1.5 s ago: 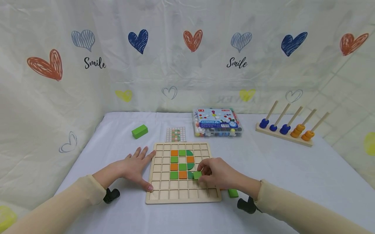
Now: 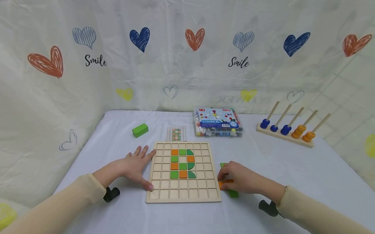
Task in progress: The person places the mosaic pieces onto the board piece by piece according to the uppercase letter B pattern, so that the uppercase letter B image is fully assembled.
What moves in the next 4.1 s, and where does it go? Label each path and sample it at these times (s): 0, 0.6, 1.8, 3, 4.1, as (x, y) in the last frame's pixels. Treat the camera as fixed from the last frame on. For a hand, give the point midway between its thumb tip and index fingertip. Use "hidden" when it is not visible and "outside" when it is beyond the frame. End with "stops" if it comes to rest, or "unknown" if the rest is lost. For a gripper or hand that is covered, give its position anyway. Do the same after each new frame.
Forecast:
orange square tile: (222, 185) (222, 185) (193, 179) (174, 184) (174, 184)
right hand: (224, 186) (225, 188) (197, 181) (179, 188) (179, 188)

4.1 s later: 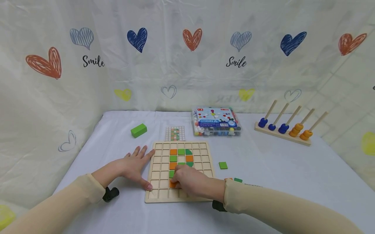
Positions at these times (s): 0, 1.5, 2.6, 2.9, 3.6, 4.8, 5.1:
light green square tile: (223, 165) (223, 165) (222, 164) (220, 161) (184, 184) (171, 193) (171, 193)
right hand: (178, 187) (197, 176) (228, 167) (227, 164) (191, 186) (178, 198) (178, 196)

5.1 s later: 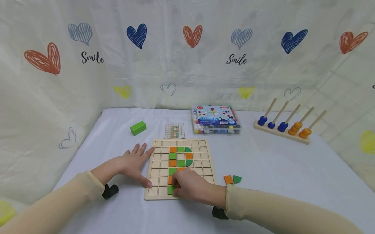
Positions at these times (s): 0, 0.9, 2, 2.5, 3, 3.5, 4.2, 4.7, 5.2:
orange square tile: (229, 179) hidden (226, 176) (225, 173) (213, 171) (186, 186) (181, 190) stops
right hand: (178, 193) (210, 174) (230, 178) (230, 177) (219, 174) (192, 188) (188, 193) (188, 194) (186, 190)

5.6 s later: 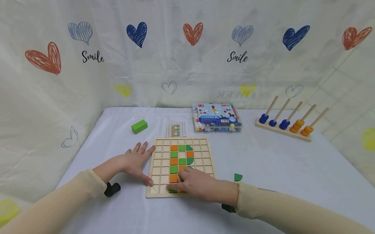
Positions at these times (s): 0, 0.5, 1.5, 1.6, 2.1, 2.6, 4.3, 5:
light green square tile: (232, 186) (232, 186) (232, 186) (232, 186) (232, 186) (231, 186) (192, 177) (192, 178)
right hand: (178, 191) (181, 189) (225, 169) (230, 167) (235, 183) (235, 191) (196, 181) (199, 183)

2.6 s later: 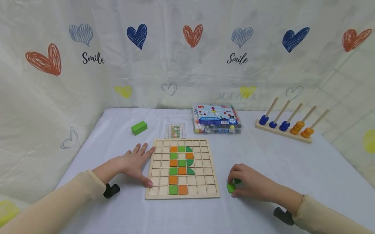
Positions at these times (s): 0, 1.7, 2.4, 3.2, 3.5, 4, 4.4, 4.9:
light green square tile: (231, 188) (192, 179) stops
dark green quarter-circle tile: (237, 181) (237, 181) (237, 181) (238, 180) (238, 179) (237, 178) (212, 180) (194, 187)
right hand: (235, 193) (196, 183) (199, 184) (240, 176) (240, 183) (238, 182) (215, 183) (197, 193)

